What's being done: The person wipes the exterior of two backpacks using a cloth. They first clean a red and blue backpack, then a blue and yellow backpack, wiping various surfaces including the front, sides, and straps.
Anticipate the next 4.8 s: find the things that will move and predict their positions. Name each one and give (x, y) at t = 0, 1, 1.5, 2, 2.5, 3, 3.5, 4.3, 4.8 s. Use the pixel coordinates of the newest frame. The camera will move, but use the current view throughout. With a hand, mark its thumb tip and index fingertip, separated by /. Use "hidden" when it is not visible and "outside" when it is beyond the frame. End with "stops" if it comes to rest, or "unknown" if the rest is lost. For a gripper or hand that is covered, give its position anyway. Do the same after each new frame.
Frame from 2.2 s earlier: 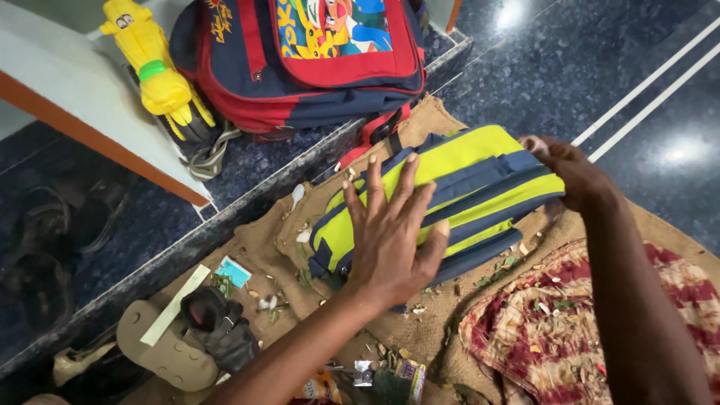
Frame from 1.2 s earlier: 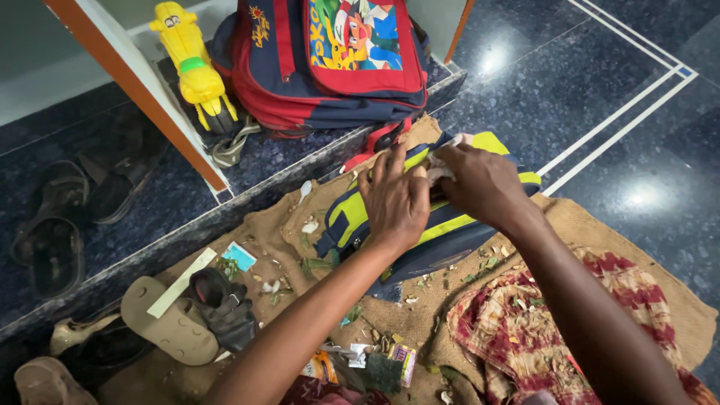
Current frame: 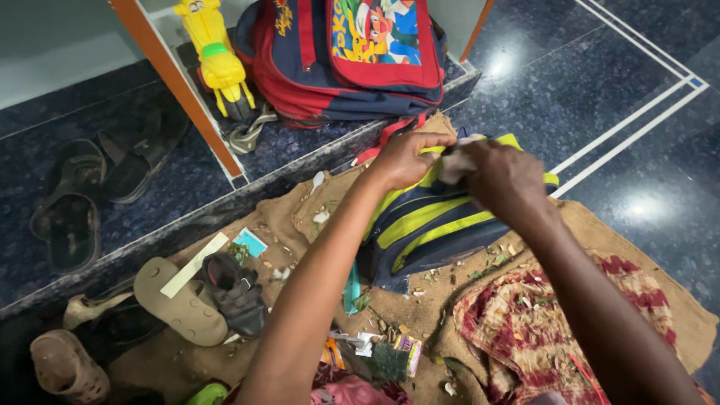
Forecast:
blue and yellow backpack: (448, 214) (464, 208) (463, 209) (458, 208) (454, 209) stops
pale pink cloth: (459, 160) (433, 199) (444, 192) (522, 159) (505, 161) (504, 162) (504, 160) (502, 164) (505, 167)
left hand: (436, 157)/(454, 139) (438, 158)/(455, 142) (441, 158)/(458, 141) (440, 159)/(459, 139) (440, 160)/(458, 139) (441, 162)/(458, 141) (431, 182)/(434, 137) (434, 186)/(403, 165) (408, 183)/(398, 179)
right hand: (470, 177)/(463, 156) (404, 230)/(401, 222) (443, 209)/(430, 195) (547, 173)/(531, 166) (527, 175)/(510, 169) (520, 180)/(509, 168) (523, 177)/(509, 170) (525, 180)/(510, 176) (527, 184)/(511, 181)

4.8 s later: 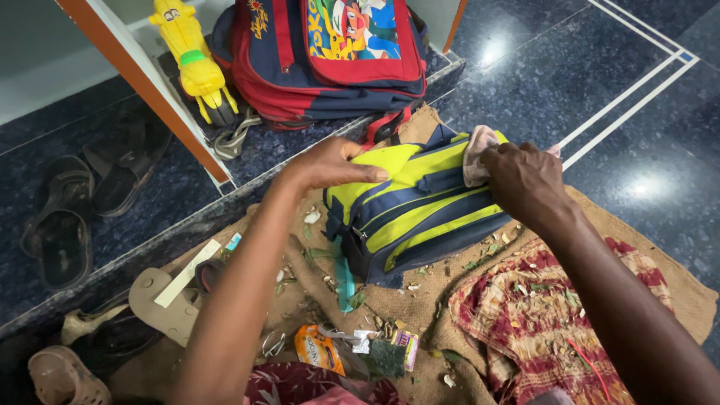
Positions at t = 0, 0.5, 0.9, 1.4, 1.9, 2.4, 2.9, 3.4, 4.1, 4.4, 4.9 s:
blue and yellow backpack: (430, 205) (427, 204) (427, 208) (432, 207) (441, 206) (442, 205) (446, 202) (446, 200) (447, 198) (447, 198) (439, 205)
pale pink cloth: (480, 155) (480, 166) (479, 168) (477, 166) (406, 185) (430, 182) (426, 199) (402, 209) (375, 225) (386, 212) (439, 173)
left hand: (383, 179)/(375, 175) (377, 133)/(356, 138) (397, 135)/(381, 137) (420, 162)/(408, 161) (413, 158)/(401, 167) (412, 158)/(410, 168) (416, 155)/(397, 163) (416, 152)/(401, 163) (416, 151)/(398, 161) (416, 152)/(398, 162) (411, 149)/(400, 159)
right hand: (503, 171)/(488, 169) (500, 181)/(479, 174) (496, 179)/(481, 178) (485, 186)/(471, 177) (421, 198)/(414, 187) (400, 202)/(400, 186) (377, 222)/(373, 206) (350, 245)/(355, 224) (347, 271)/(338, 251) (359, 251)/(350, 231) (461, 199)/(453, 176)

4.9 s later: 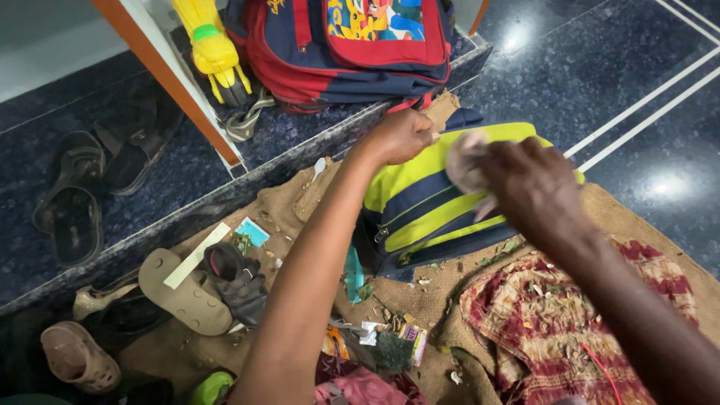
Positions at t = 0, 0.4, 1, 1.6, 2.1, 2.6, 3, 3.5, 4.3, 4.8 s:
blue and yellow backpack: (464, 197) (466, 191) (459, 195) (457, 198) (452, 191) (449, 190) (462, 188) (460, 185) (443, 181) (446, 178)
pale pink cloth: (468, 163) (566, 141) (521, 137) (527, 139) (530, 138) (530, 156) (558, 151) (558, 149) (510, 190) (527, 169)
left hand: (438, 136)/(425, 147) (437, 137)/(436, 136) (447, 154)/(483, 110) (503, 182)/(491, 125) (515, 205)/(490, 135) (501, 198)/(496, 145) (506, 190)/(501, 139) (522, 182)/(521, 109) (544, 159)/(521, 131) (548, 161)/(519, 132)
right hand: (490, 192)/(484, 167) (566, 167)/(561, 150) (523, 166)/(517, 140) (539, 147)/(530, 120) (546, 152)/(543, 133) (547, 166)/(540, 152) (566, 158)/(561, 148) (561, 160)/(564, 141) (506, 206)/(507, 192) (535, 177)/(522, 167)

